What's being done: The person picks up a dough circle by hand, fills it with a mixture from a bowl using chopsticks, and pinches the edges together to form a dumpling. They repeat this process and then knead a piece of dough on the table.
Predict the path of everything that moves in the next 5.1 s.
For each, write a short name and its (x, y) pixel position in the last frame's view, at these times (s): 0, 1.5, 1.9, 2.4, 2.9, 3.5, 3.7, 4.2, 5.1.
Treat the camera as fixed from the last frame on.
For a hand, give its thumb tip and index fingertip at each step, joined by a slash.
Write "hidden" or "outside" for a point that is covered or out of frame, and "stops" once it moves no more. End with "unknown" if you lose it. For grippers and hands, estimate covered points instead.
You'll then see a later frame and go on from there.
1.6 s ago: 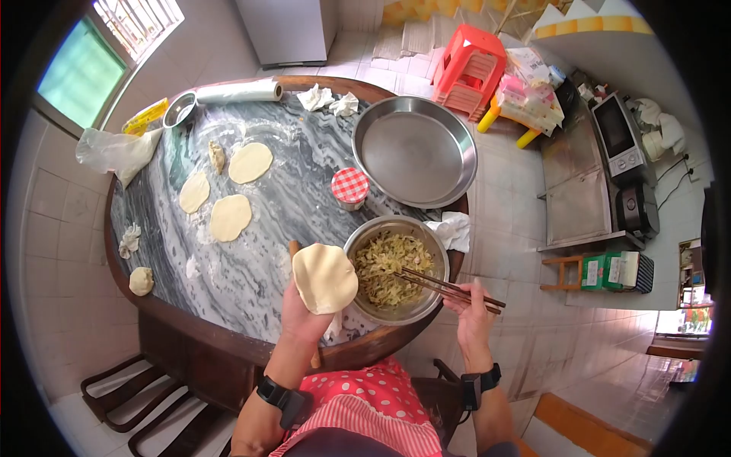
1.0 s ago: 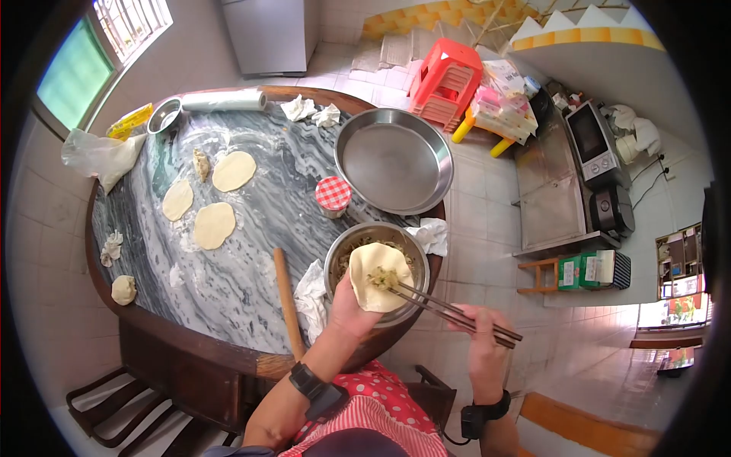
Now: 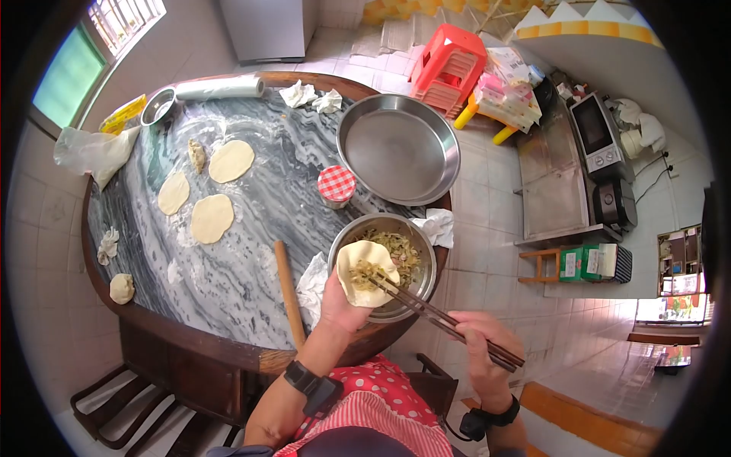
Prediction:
dough wrapper with filling (dumpling): (368, 273) (317, 289) (320, 288) (355, 274) (379, 286) (370, 280) (367, 271) (365, 271) (347, 268)
pair of dark wooden chopsticks: (448, 322) (440, 296) (439, 292) (481, 307) (446, 330) (444, 327) (440, 336) (440, 334) (425, 320)
left hand: (346, 256)/(370, 245) (294, 271)/(319, 258) (297, 269)/(322, 258) (332, 255)/(354, 245) (360, 262)/(389, 255) (351, 259)/(380, 251) (343, 251)/(371, 241) (341, 250)/(371, 239) (324, 248)/(350, 233)
right hand: (465, 328)/(459, 326) (457, 291)/(443, 291) (465, 287)/(449, 290) (517, 310)/(497, 310) (471, 332)/(456, 327) (468, 339)/(457, 332) (463, 346)/(453, 340) (459, 343)/(449, 339) (460, 328)/(446, 324)

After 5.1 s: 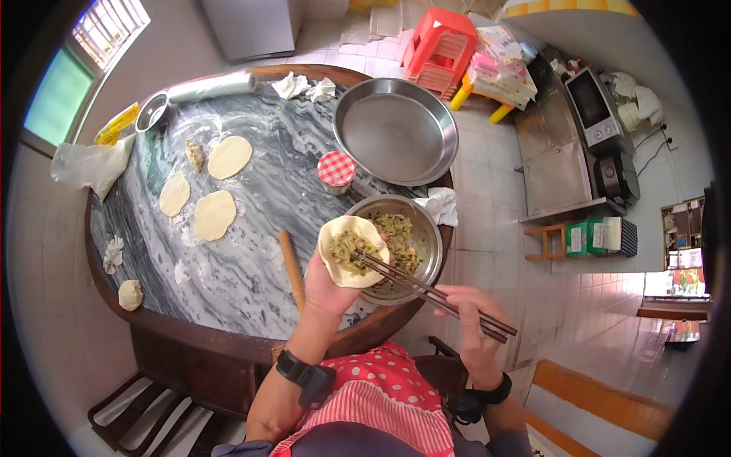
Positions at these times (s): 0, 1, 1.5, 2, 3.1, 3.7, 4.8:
dough wrapper with filling (dumpling): (353, 251) (304, 267) (310, 268) (328, 265) (377, 264) (345, 262) (309, 267)
pair of dark wooden chopsticks: (434, 296) (460, 284) (453, 284) (463, 283) (455, 304) (460, 300) (452, 279)
left hand: (328, 233)/(353, 215) (279, 254)/(295, 236) (286, 253)/(301, 234) (302, 249)/(321, 231) (356, 242)/(384, 233) (320, 243)/(345, 230) (283, 253)/(302, 235)
right hand: (470, 303)/(456, 299) (471, 279)/(463, 277) (467, 282)/(458, 278) (487, 276)/(472, 277) (483, 317)/(474, 312) (485, 306)/(471, 304) (482, 270)/(465, 272)

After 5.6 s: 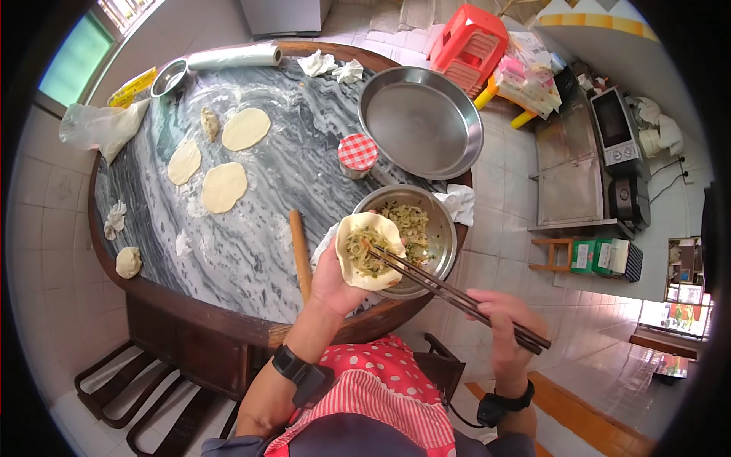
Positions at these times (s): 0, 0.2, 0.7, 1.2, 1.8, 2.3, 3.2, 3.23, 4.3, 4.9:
dough wrapper with filling (dumpling): (369, 250) (369, 249) (362, 246) (365, 252) (367, 252) (364, 251) (367, 254) (367, 255) (325, 261) (354, 263)
pair of dark wooden chopsticks: (459, 298) (470, 307) (470, 328) (470, 317) (460, 309) (461, 319) (439, 303) (438, 304) (475, 274) (421, 298)
left hand: (343, 227)/(374, 214) (344, 225)/(375, 212) (337, 224)/(364, 206) (337, 228)/(366, 214) (340, 228)/(371, 212) (337, 225)/(367, 209) (339, 228)/(368, 211) (339, 229)/(368, 212) (302, 241)/(322, 225) (326, 234)/(353, 215)
right hand: (496, 313)/(485, 309) (504, 321)/(495, 318) (494, 342)/(491, 335) (492, 334)/(489, 329) (487, 332)/(481, 326) (489, 343)/(482, 338) (455, 326)/(454, 320) (454, 326)/(453, 320) (482, 269)/(478, 266) (424, 317)/(414, 303)

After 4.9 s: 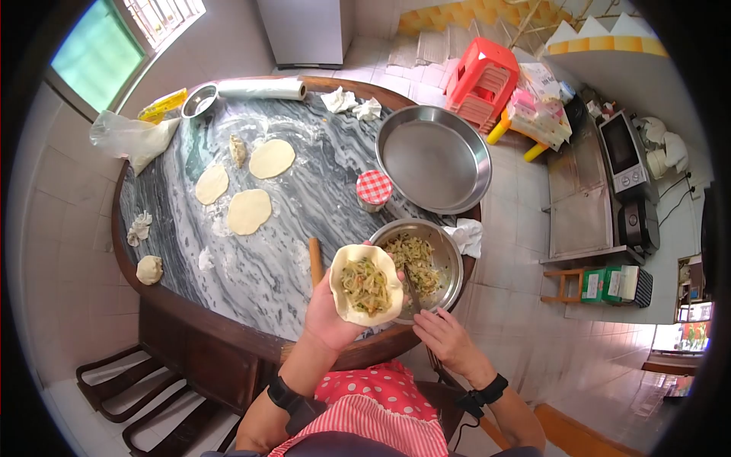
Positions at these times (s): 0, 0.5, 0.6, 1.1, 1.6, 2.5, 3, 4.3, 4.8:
dough wrapper with filling (dumpling): (365, 286) (369, 310) (357, 311) (277, 299) (238, 277) (217, 253) (210, 239) (192, 246) (189, 245)
left hand: (342, 259)/(367, 243) (349, 278)/(383, 273) (340, 279)/(373, 275) (277, 272)/(300, 273) (241, 257)/(262, 257) (216, 248)/(230, 234) (203, 235)/(220, 209) (176, 235)/(196, 207) (174, 240)/(193, 212)
right hand: (429, 341)/(420, 328) (404, 303)/(401, 298) (387, 308)/(387, 302) (280, 305)/(280, 300) (225, 300)/(225, 285) (227, 262)/(223, 251) (209, 275)/(200, 253) (199, 283)/(198, 273) (202, 279)/(212, 259)

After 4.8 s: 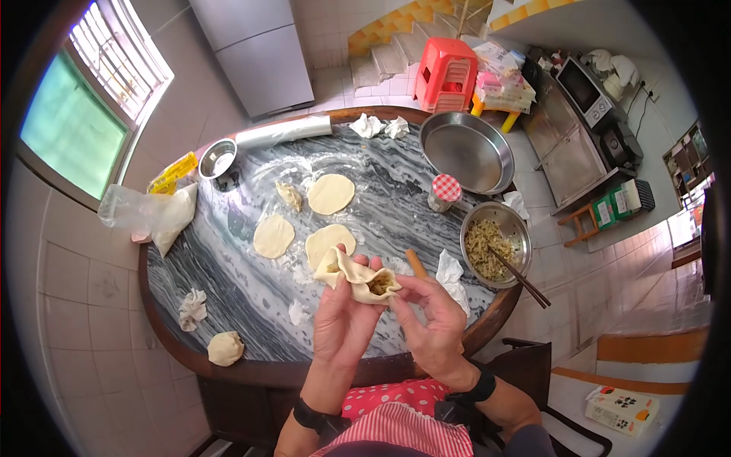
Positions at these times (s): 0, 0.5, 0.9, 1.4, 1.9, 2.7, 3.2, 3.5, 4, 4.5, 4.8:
dough wrapper with filling (dumpling): (359, 276) (357, 279) (363, 280) (357, 276) (358, 276) (363, 283) (360, 287) (363, 287) (367, 291) (346, 296) (328, 292)
left hand: (339, 277)/(339, 245) (344, 279)/(345, 247) (351, 281)/(351, 248) (354, 278)/(352, 247) (316, 272)/(357, 249) (336, 278)/(363, 259) (337, 280)/(363, 260) (341, 280)/(363, 259) (346, 283)/(368, 260) (336, 282)/(358, 260) (310, 281)/(331, 261)
right hand: (391, 302)/(401, 275) (392, 307)/(395, 291) (386, 306)/(394, 285) (392, 294)/(398, 280) (382, 297)/(388, 266) (371, 296)/(377, 277) (370, 292)/(368, 283) (365, 298)/(368, 278) (360, 295)/(360, 279) (339, 297)/(334, 293) (337, 301)/(325, 281)

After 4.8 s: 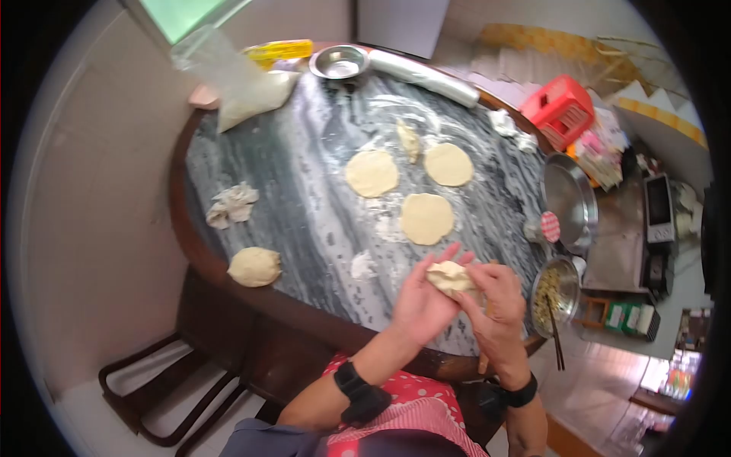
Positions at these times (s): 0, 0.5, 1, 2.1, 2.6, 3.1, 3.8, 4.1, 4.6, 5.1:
dough wrapper with filling (dumpling): (451, 278) (455, 303) (454, 306) (449, 336) (432, 333) (390, 297) (310, 266) (333, 253) (365, 223) (374, 117)
left hand: (429, 254)/(458, 244) (435, 283)/(464, 273) (430, 285)/(455, 273) (434, 312)/(466, 307) (410, 305)/(445, 301) (378, 259)/(418, 274) (317, 242)/(346, 255) (308, 223)/(351, 249) (249, 249)/(254, 226) (262, 285)/(258, 239)
right hand: (463, 294)/(469, 271) (461, 317)/(466, 296) (464, 331)/(476, 306) (467, 351)/(474, 338) (464, 343)/(470, 334) (411, 316)/(417, 304) (305, 273)/(301, 247) (318, 263)/(333, 234) (356, 217)/(364, 208) (373, 127)/(375, 109)

